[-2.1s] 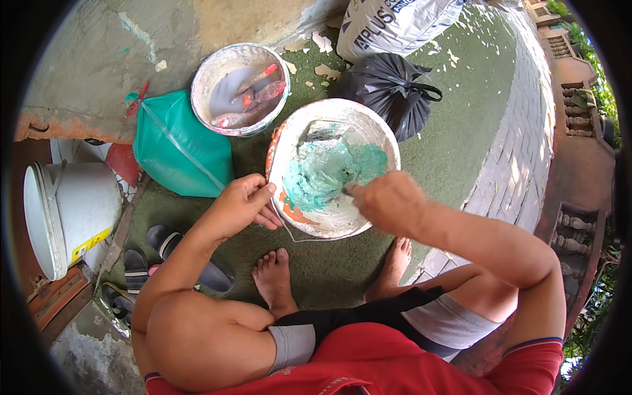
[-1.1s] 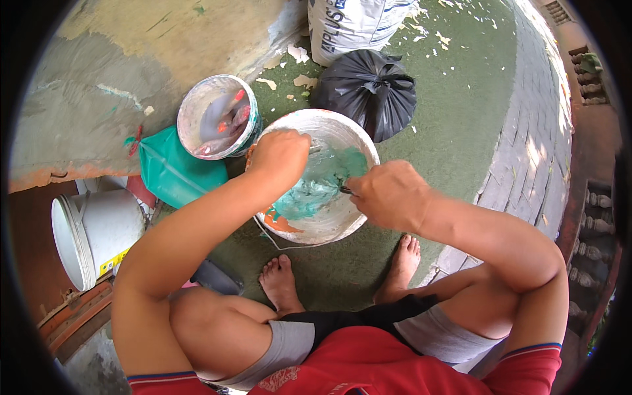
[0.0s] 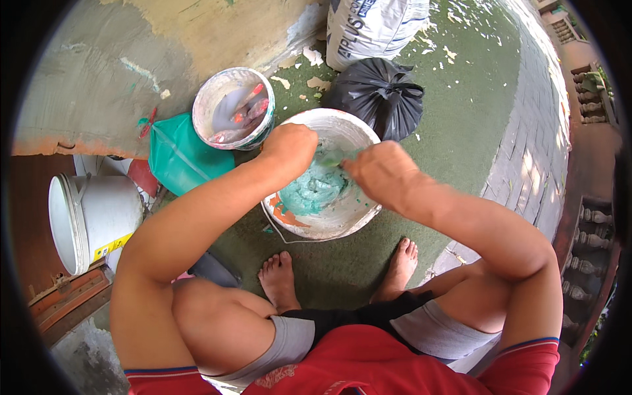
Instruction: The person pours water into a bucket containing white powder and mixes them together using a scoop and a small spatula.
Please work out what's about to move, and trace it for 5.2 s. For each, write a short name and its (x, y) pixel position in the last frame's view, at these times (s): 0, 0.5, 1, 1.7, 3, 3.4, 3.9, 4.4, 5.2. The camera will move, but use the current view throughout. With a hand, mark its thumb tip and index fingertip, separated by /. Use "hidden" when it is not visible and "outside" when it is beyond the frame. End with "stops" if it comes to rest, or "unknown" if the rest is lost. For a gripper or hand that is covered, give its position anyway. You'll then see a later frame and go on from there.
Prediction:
small green spatula with dark handle: (336, 163) (343, 150) (318, 161) (333, 150) (326, 182) (333, 151) (325, 158) (324, 152) (320, 165)
wide paste-covered scraper scoop: (320, 147) (301, 147) hidden hidden hidden hidden hidden hidden hidden
left hand: (297, 150)/(297, 149) (286, 162)/(283, 158) (281, 166)/(277, 159) (278, 160)/(273, 150) (276, 151)/(267, 144) stops
right hand: (363, 174)/(357, 165) (352, 164)/(355, 159) (340, 175)/(338, 170) (347, 158)/(346, 150) (340, 185)/(342, 176) (341, 156)/(347, 157) (343, 172)/(343, 168) (345, 167)/(341, 160) (335, 171)/(341, 169)

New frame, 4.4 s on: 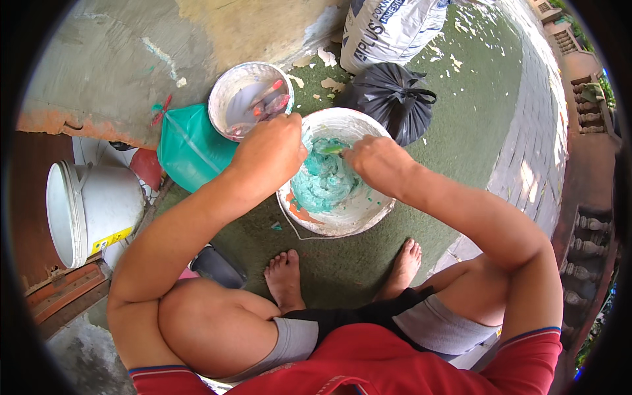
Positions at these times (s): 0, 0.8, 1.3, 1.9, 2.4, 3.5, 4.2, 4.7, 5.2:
small green spatula with dark handle: (338, 151) (334, 164) (331, 175) (344, 168) (330, 174) (338, 160) (328, 163) (342, 171) (314, 173)
right hand: (358, 166)/(354, 160) (349, 170)/(353, 168) (354, 186)/(351, 180) (360, 177)/(363, 172) (358, 183)/(350, 174) (350, 181)/(352, 178) (347, 174)/(347, 166) (359, 177)/(367, 170) (330, 194)/(336, 188)

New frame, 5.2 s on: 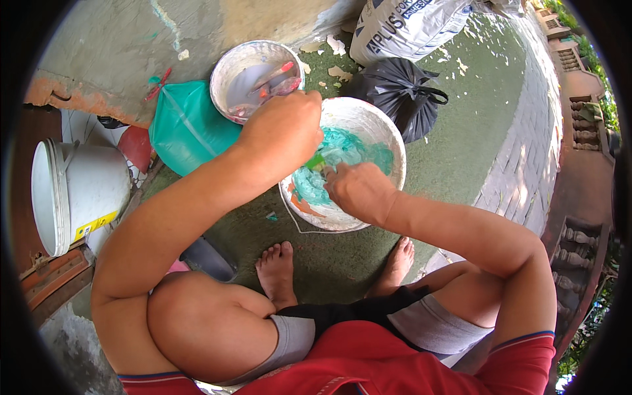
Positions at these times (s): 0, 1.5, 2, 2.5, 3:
small green spatula with dark handle: (319, 163) (339, 161) (363, 144) (355, 122) (341, 164)
left hand: (311, 126)/(305, 115) (317, 119)/(308, 112) (314, 107)/(303, 96) (308, 106)/(294, 96) (315, 108)/(302, 99)
right hand: (334, 186)/(340, 180) (352, 171)/(361, 166) (386, 146)/(388, 145) (378, 130)/(386, 133) (352, 166)/(362, 167)

